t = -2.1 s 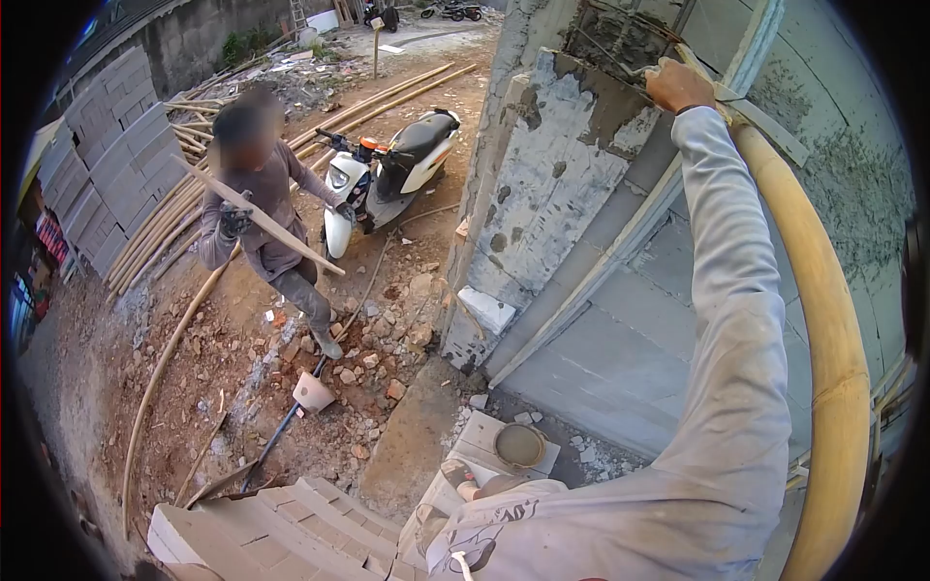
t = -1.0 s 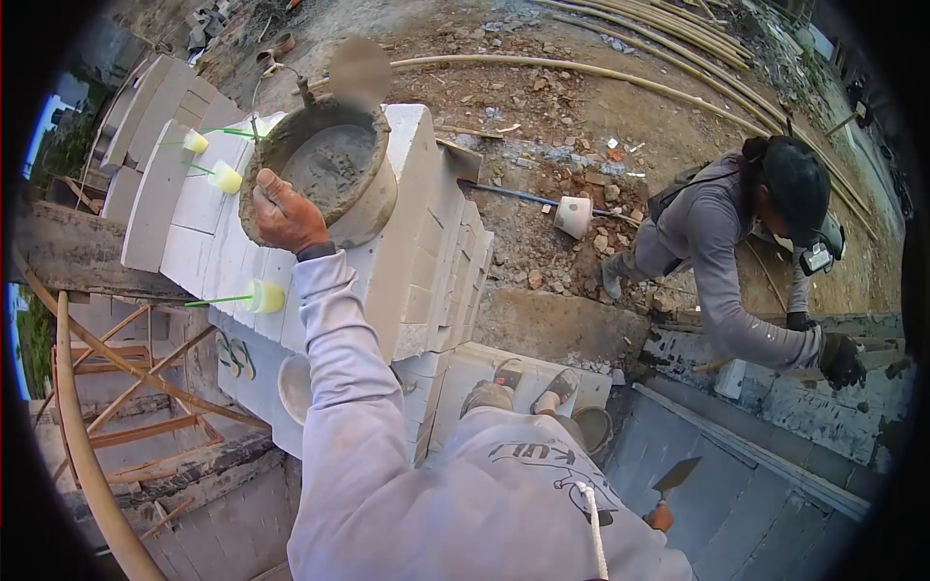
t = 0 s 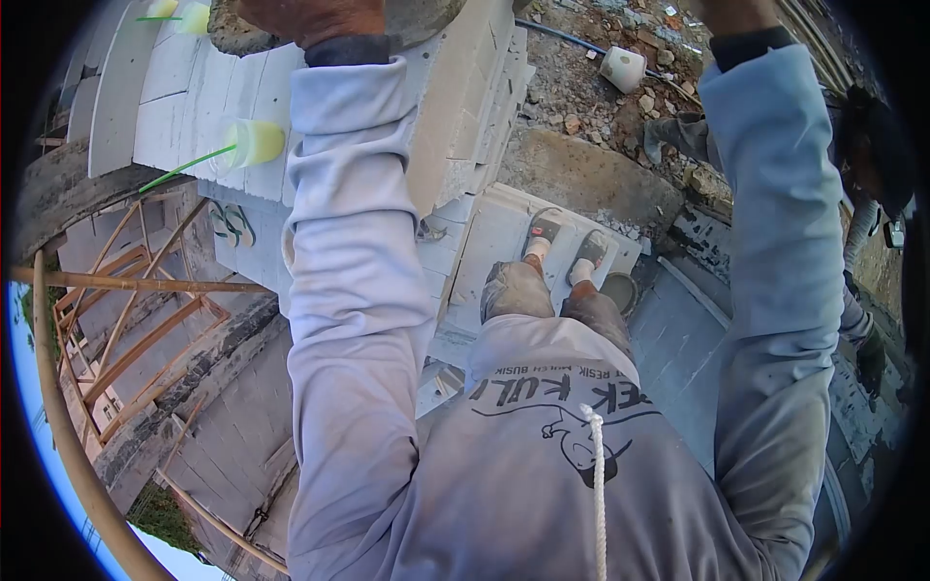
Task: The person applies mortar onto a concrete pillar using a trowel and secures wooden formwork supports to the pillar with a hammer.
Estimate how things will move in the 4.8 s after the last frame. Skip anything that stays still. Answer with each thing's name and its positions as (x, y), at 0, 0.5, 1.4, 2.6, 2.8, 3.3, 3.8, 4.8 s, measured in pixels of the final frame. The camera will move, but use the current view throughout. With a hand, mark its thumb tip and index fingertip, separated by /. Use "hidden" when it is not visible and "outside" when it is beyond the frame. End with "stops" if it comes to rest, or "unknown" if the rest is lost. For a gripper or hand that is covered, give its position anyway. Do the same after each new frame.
claw hammer: (430, 232) (430, 232) (460, 240) (669, 240) (705, 248) (715, 253) (720, 256) (705, 248)
mortar bucket with wire handle: (356, 20) (319, 8) hidden hidden hidden hidden hidden hidden
right hand: outside (660, 321)/(659, 322) (591, 291)/(592, 297) (670, 259)/(675, 262) (704, 263)/(707, 267) (710, 263)/(711, 269) (714, 264)/(714, 271) (703, 264)/(705, 271)

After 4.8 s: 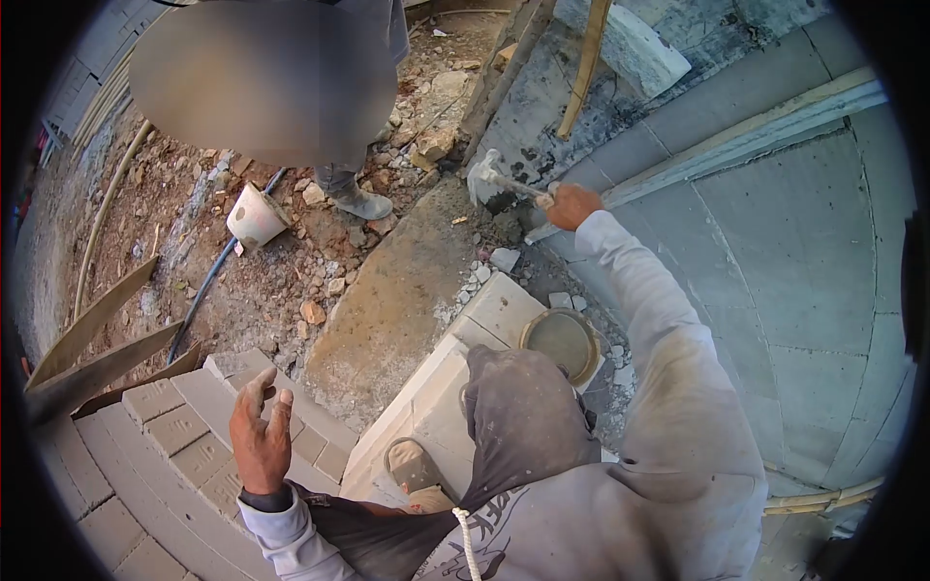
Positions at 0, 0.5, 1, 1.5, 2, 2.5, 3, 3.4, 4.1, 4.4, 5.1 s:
claw hammer: (511, 186) (626, 174) (698, 46) (720, 41) (722, 138) (627, 288) (596, 279) (596, 285) (617, 354) (602, 375) (593, 383)
left hand: (283, 398)/(269, 376) (305, 323)/(295, 303) (304, 319)/(297, 303) (311, 303)/(302, 288) (307, 303)/(300, 289) (328, 289)/(320, 277) (325, 290)/(319, 277) (333, 284)/(327, 274) (707, 94)/(689, 87) (720, 24)/outside outside
right hand: (542, 202)/(557, 198) (675, 227)/(688, 213) (751, 103)/(766, 113) (761, 96)/(773, 109) (749, 195)/(755, 210) (647, 330)/(650, 340) (624, 324)/(626, 333) (621, 331)/(623, 340) (618, 389)/(612, 399) (605, 397)/(596, 410) (595, 407)/(588, 422)

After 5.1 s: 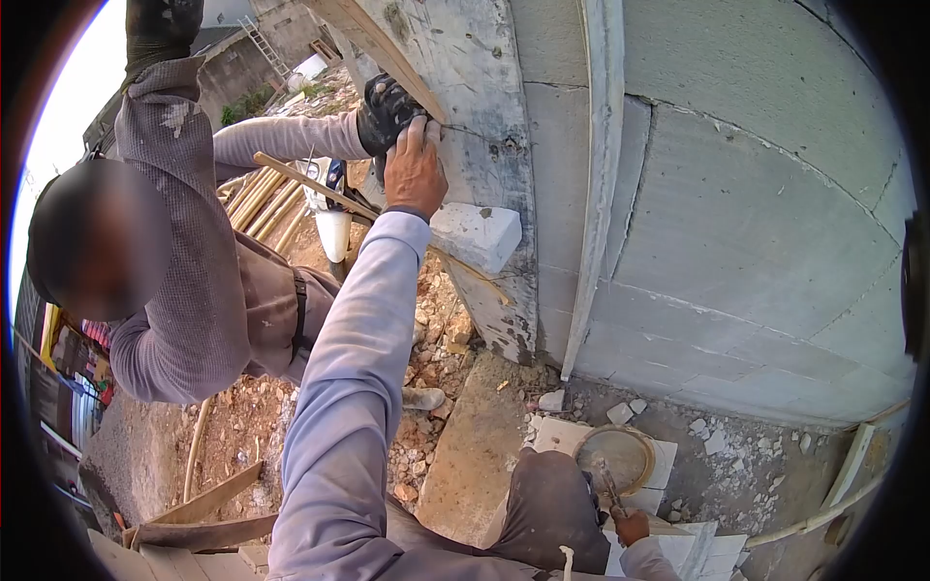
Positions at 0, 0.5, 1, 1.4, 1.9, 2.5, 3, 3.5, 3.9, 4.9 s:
claw hammer: (610, 489) (550, 290) (449, 167) (439, 166) (444, 146) (447, 146) (444, 149) (446, 158) (445, 168) (448, 174)
left hand: (431, 158)/(434, 122) (438, 147)/(438, 138) (428, 141)/(427, 131) (424, 134)/(422, 125) (429, 135)/(437, 124) (426, 132)/(425, 134) (415, 172)/(429, 142) (373, 427)/(364, 408) (282, 412)/(265, 391) (317, 432)/(313, 423)
right hand: (615, 509)/(617, 523) (543, 348)/(547, 342) (446, 216)/(467, 201) (424, 214)/(447, 205) (411, 214)/(425, 214) (420, 217)/(439, 214) (417, 227)/(431, 217) (409, 211)/(421, 219) (414, 214)/(428, 222) (418, 233)/(430, 240)

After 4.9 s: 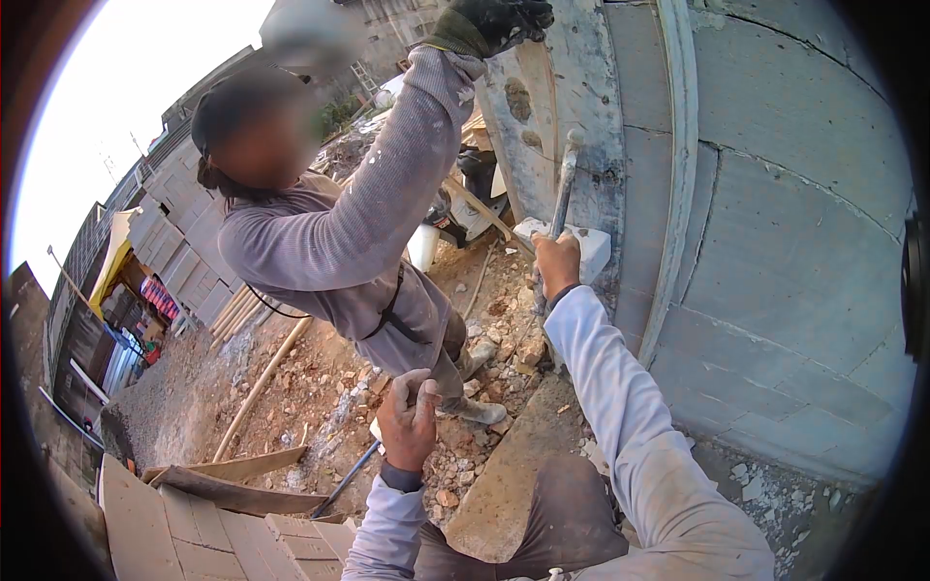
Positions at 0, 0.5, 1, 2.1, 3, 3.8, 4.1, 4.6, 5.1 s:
claw hammer: (564, 192) (584, 175) (536, 390) (509, 425) (523, 401) (555, 387) stops
left hand: (430, 383)/(426, 377) (415, 433)/(416, 431) (466, 453)/(468, 452) (478, 489)/(482, 493) (599, 199)/(596, 209) (609, 174)/(611, 180) stops
right hand: (536, 236)/(544, 244) (556, 219)/(562, 225) (511, 421)/(518, 425) (491, 442)/(494, 448) (505, 415)/(506, 422) (534, 401)/(532, 411) (532, 402)/(530, 410) (535, 402)/(534, 409) (535, 400)/(538, 408)

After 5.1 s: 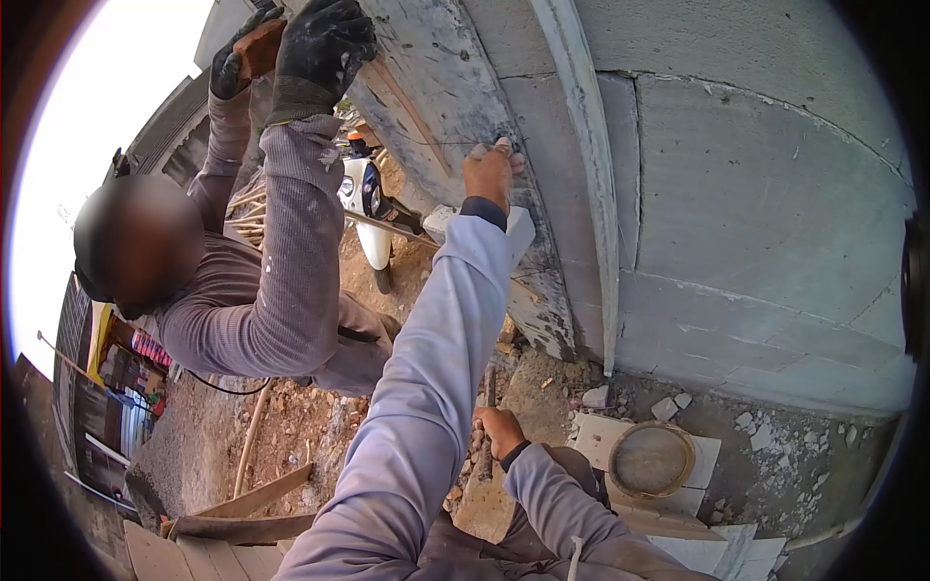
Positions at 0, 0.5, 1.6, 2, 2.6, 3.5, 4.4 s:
left hand: (501, 138)/(509, 141) (503, 139)/(509, 146) (503, 139)/(512, 145) (503, 139)/(511, 148) (505, 139)/(511, 147) (506, 140)/(510, 147) (356, 59)/(322, 79)

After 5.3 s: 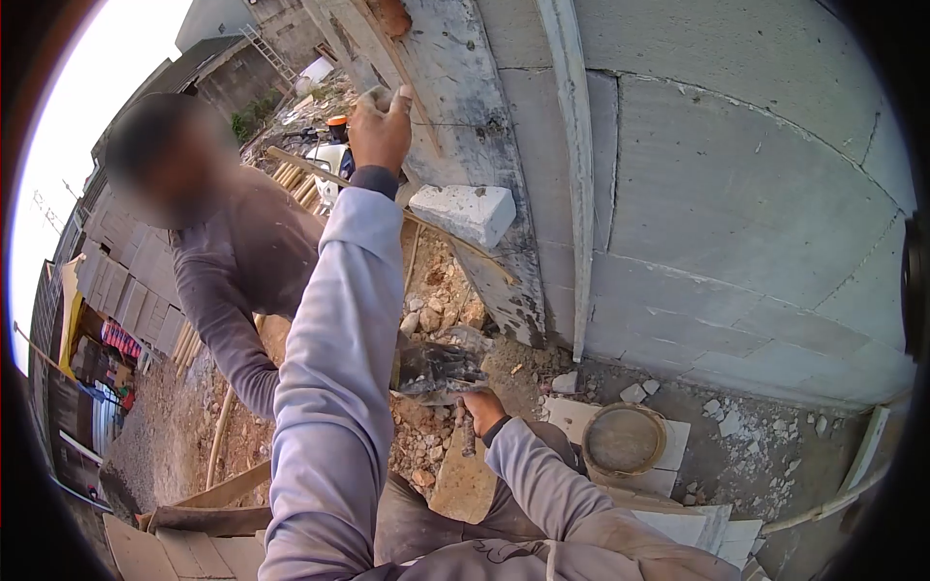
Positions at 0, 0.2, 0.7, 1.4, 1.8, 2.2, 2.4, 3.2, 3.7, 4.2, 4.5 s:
claw hammer: (471, 383) (464, 389) (403, 298) (324, 248) stops
left hand: (410, 89)/(378, 91) (410, 223)/(400, 216) (352, 383)/(358, 370) (407, 437)/(416, 440) (426, 462)/(435, 466) (427, 461)/(435, 466) (427, 460)/(435, 465) (432, 461)/(440, 466) stops
right hand: (454, 387)/(455, 393) (455, 390)/(457, 399) (432, 385)/(430, 372) (478, 252)/(480, 234) (497, 16)/(503, 12) (475, 11)/(483, 5) outside (456, 13)/(461, 6) (459, 17)/(465, 9) (463, 10)/(468, 0) outside

